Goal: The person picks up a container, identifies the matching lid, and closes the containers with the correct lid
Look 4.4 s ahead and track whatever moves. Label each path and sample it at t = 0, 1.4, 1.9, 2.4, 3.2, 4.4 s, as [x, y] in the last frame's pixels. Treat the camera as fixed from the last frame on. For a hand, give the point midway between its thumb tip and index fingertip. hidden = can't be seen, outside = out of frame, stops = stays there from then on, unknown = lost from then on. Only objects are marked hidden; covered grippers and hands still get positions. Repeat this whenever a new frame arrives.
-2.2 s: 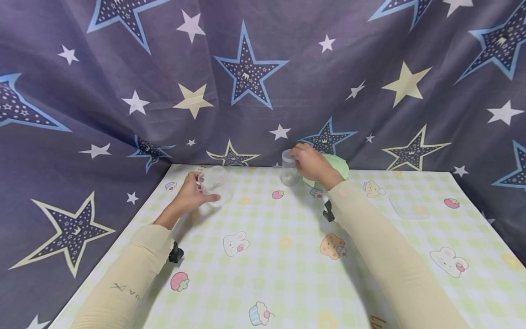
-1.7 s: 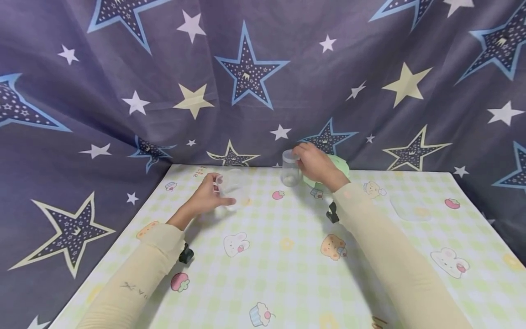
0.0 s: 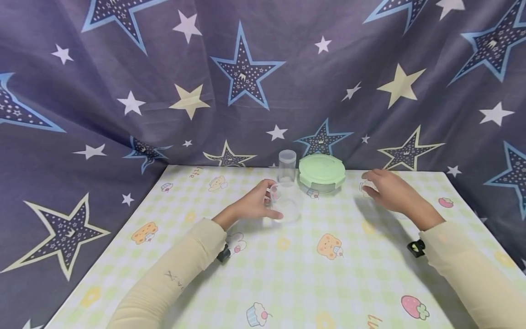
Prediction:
clear square plastic container: [284, 202] [305, 208] stops
translucent square lid: [404, 206] [404, 206] [404, 202] [403, 198] [375, 169] [314, 172]
left hand: [272, 198] [291, 205] [291, 204] [292, 204] [291, 203] [289, 164]

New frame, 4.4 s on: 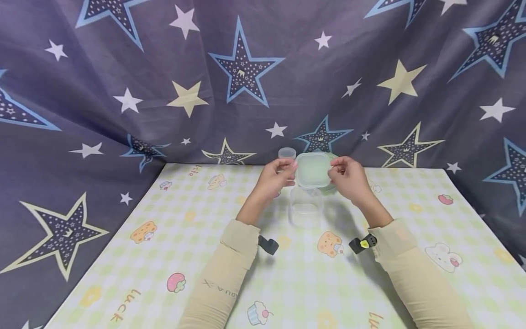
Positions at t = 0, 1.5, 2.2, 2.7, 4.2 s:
translucent square lid: [314, 170] [312, 167] [311, 173] [311, 172] [306, 194]
left hand: [289, 162] [290, 165] [289, 169] [286, 166] [288, 187]
right hand: [324, 168] [318, 171] [317, 175] [318, 173] [307, 188]

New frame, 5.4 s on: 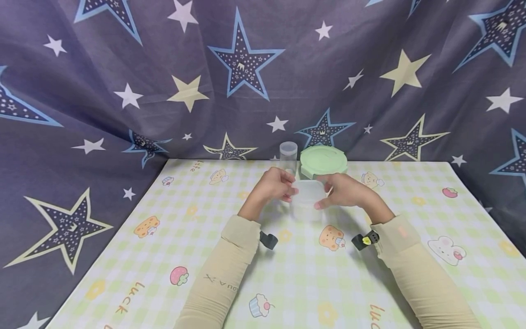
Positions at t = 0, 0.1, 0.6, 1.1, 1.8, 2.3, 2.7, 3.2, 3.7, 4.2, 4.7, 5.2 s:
clear square plastic container: [307, 204] [307, 204] [307, 204] [307, 204] [307, 204] [307, 204] [307, 203] [308, 201] [327, 200] [355, 200] [369, 191] [374, 182]
translucent square lid: [308, 193] [308, 193] [308, 193] [308, 193] [307, 193] [307, 193] [307, 192] [308, 191] [327, 191] [355, 192] [369, 183] [374, 174]
left hand: [289, 187] [289, 187] [289, 188] [288, 188] [285, 177] [290, 191] [291, 205] [293, 205] [312, 204] [338, 204] [349, 196] [354, 185]
right hand: [308, 191] [308, 191] [307, 193] [312, 202] [316, 191] [313, 198] [309, 204] [309, 205] [329, 206] [355, 205] [367, 197] [371, 185]

